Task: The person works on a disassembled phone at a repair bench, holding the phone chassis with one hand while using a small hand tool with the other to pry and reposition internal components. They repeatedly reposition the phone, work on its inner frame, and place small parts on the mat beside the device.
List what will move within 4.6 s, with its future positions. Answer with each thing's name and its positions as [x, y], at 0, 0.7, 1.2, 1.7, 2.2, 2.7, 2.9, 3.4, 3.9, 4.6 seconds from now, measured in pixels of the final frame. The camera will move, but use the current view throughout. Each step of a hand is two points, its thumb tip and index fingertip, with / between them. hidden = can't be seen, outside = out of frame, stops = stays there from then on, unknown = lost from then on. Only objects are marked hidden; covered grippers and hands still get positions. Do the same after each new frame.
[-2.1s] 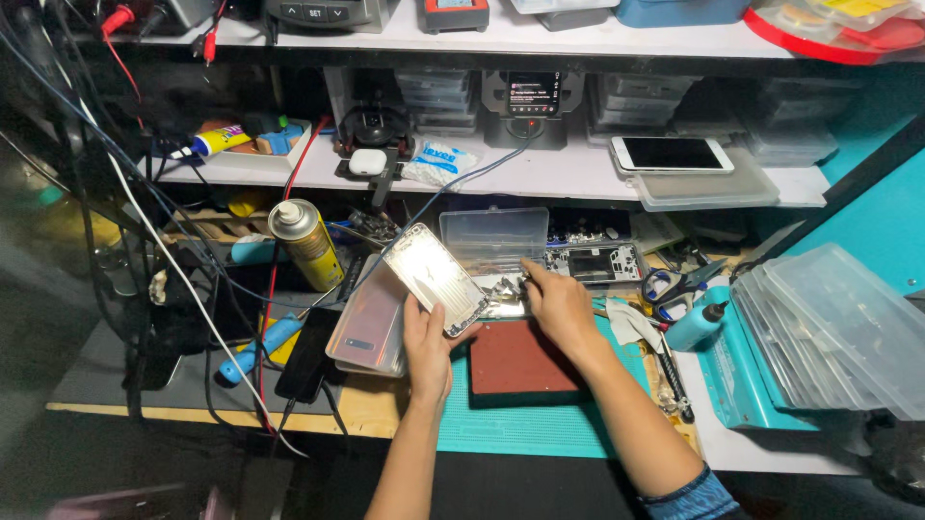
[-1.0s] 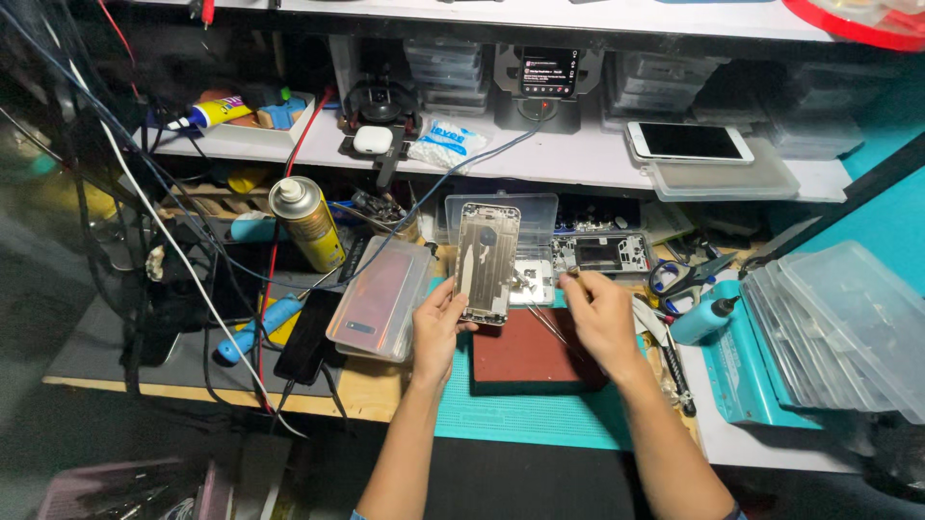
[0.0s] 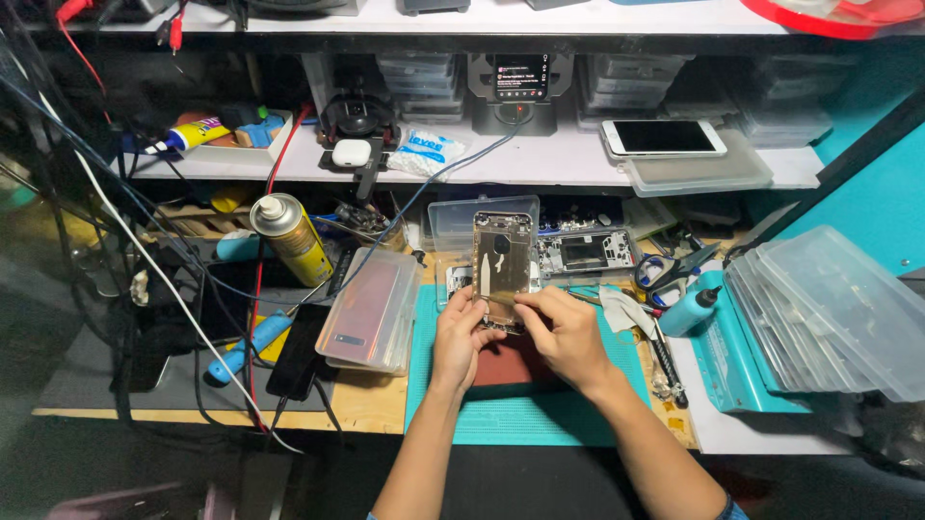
right hand: [520, 308]/[520, 298] [521, 309]/[518, 297] [517, 304]/[517, 296] [509, 299]/[511, 288] [508, 293]/[509, 287] [510, 287]/[517, 287] [512, 297]/[517, 293] [510, 294]/[514, 288] [515, 289]/[516, 298] [522, 292]/[524, 288]

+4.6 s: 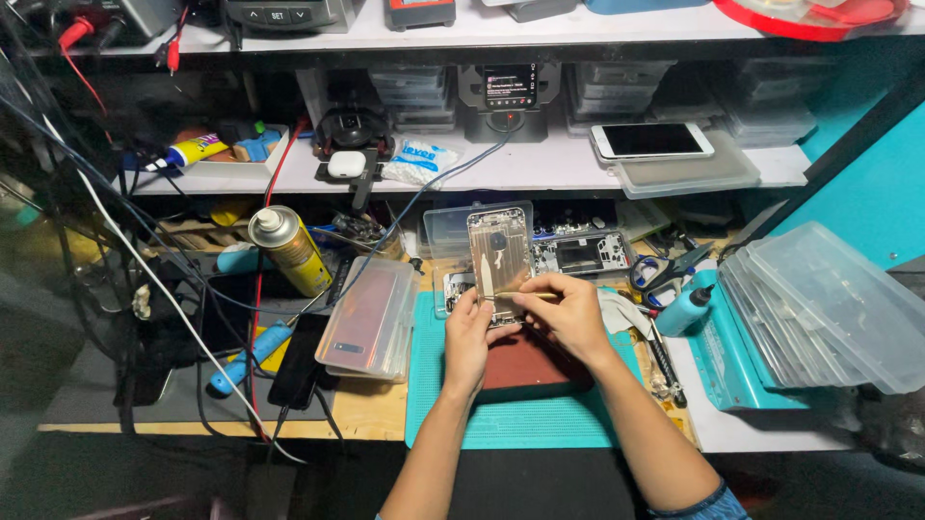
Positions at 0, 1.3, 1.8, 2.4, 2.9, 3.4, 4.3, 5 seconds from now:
gold metal phone chassis: [500, 264] [431, 275] [442, 270] [475, 270] [478, 268] stops
small brass screwdriver: [526, 295] [523, 249] [526, 246] [506, 311] stops
left hand: [487, 299]/[497, 283] [436, 313]/[433, 294] [429, 300]/[446, 283] [450, 296]/[469, 283] [454, 295]/[474, 281] stops
right hand: [520, 296]/[521, 292] [509, 241]/[512, 245] [514, 243]/[517, 245] [505, 315]/[504, 306] [501, 313]/[502, 307] [502, 312]/[503, 306] [505, 313]/[505, 306] [501, 304]/[500, 299]

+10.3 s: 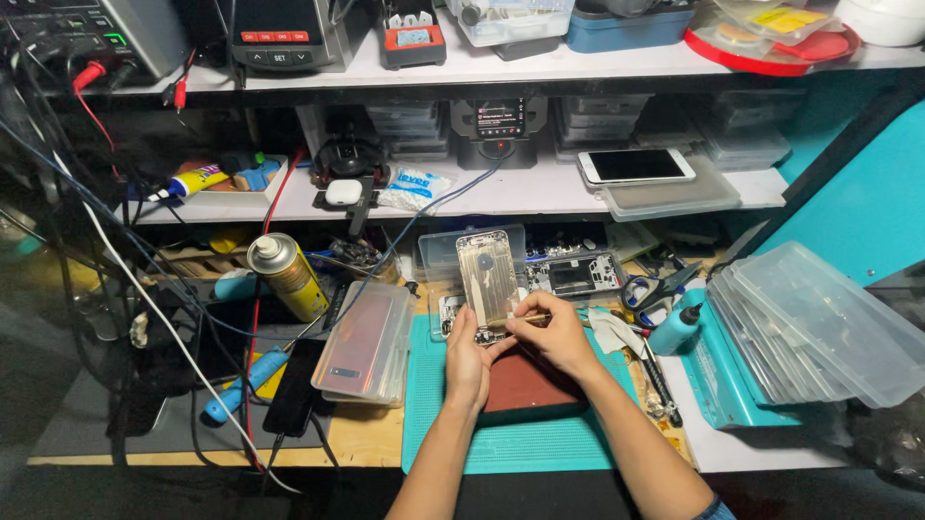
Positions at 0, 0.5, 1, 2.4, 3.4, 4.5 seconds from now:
gold metal phone chassis: [488, 285] [490, 286] [490, 286] [432, 295] [443, 295] [469, 287]
small brass screwdriver: [525, 319] [529, 319] [528, 321] [512, 284] [529, 257] [548, 299]
silver perforated tweezers: hidden hidden hidden [538, 358] [538, 358] [536, 305]
left hand: [466, 310]/[486, 293] [468, 311]/[491, 298] [470, 312]/[492, 301] [418, 322]/[434, 302] [426, 322]/[443, 304] [473, 319]/[477, 298]
right hand: [504, 318]/[512, 314] [510, 309]/[515, 325] [513, 318]/[513, 320] [508, 270]/[505, 277] [524, 266]/[530, 271] [544, 311]/[547, 311]

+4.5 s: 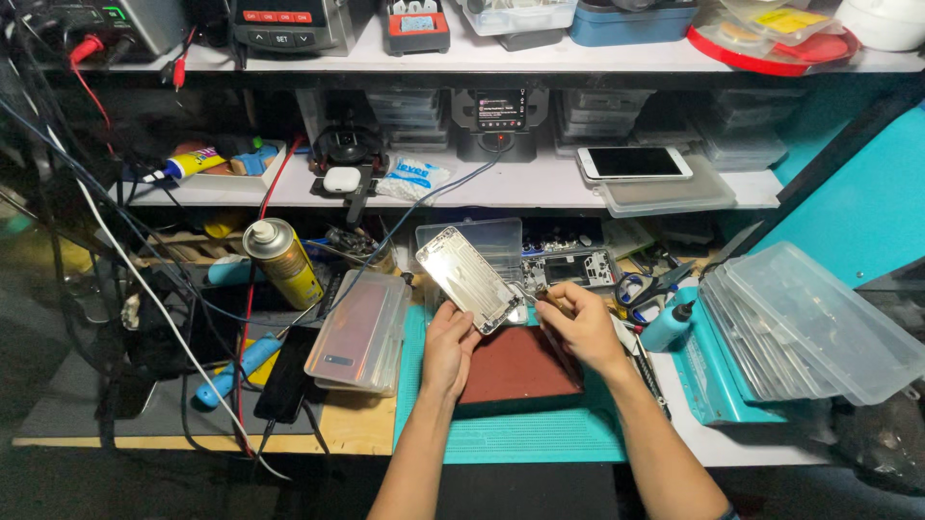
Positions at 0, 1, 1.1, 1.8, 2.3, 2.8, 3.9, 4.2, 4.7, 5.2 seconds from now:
gold metal phone chassis: [465, 279] [463, 280] [464, 279] [460, 261] [458, 264] [456, 269] [456, 269] [454, 267] [399, 285] [401, 289]
small brass screwdriver: [543, 293] [544, 312] [544, 312] [537, 312] [540, 310] hidden hidden hidden hidden hidden
silver perforated tweezers: [532, 299] [525, 310] [525, 310] [521, 307] [519, 309] [521, 316] [520, 315] [523, 312] [511, 287] [510, 278]
left hand: [469, 311]/[473, 291] [463, 308]/[472, 288] [462, 304]/[473, 286] [457, 292]/[469, 267] [453, 295]/[468, 271] [457, 297]/[470, 279] [459, 299]/[473, 281] [460, 298]/[471, 281] [413, 317]/[416, 297] [415, 318]/[424, 304]
right hand: [539, 305]/[542, 305] [519, 317]/[519, 310] [519, 318]/[521, 312] [517, 312]/[518, 303] [520, 320]/[521, 309] [513, 322]/[511, 326] [526, 321]/[526, 314] [535, 322]/[530, 313] [513, 290]/[514, 286] [505, 280]/[516, 281]

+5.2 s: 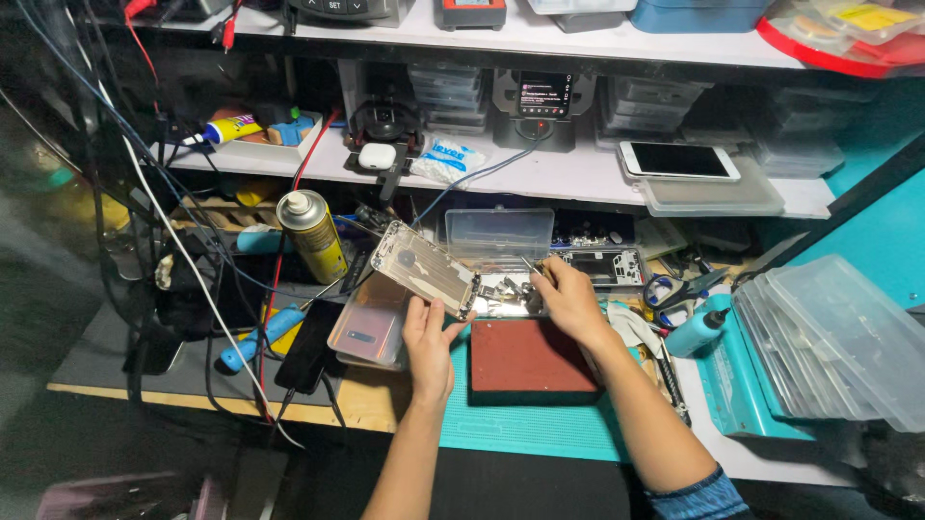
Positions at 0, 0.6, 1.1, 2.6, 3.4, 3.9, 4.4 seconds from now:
gold metal phone chassis: [423, 270] [478, 259] [512, 308] [489, 305] [484, 332] [504, 339] [519, 336]
small brass screwdriver: hidden [561, 279] [584, 268] [547, 328] [579, 296] [565, 293] [551, 292]
silver perforated tweezers: [535, 269] [557, 272] [578, 262] [534, 325] [552, 355] stops
left hand: [436, 300]/[445, 287] [499, 292]/[495, 280] [441, 280]/[489, 286] [467, 289]/[479, 281] [470, 285]/[487, 281] [491, 291]/[494, 283] [505, 288]/[506, 281]
right hand: [528, 270]/[539, 272] [537, 280]/[538, 293] [565, 281]/[582, 294] [536, 336]/[556, 334] [585, 279]/[574, 292] [578, 298]/[580, 296] [553, 302]/[552, 289]

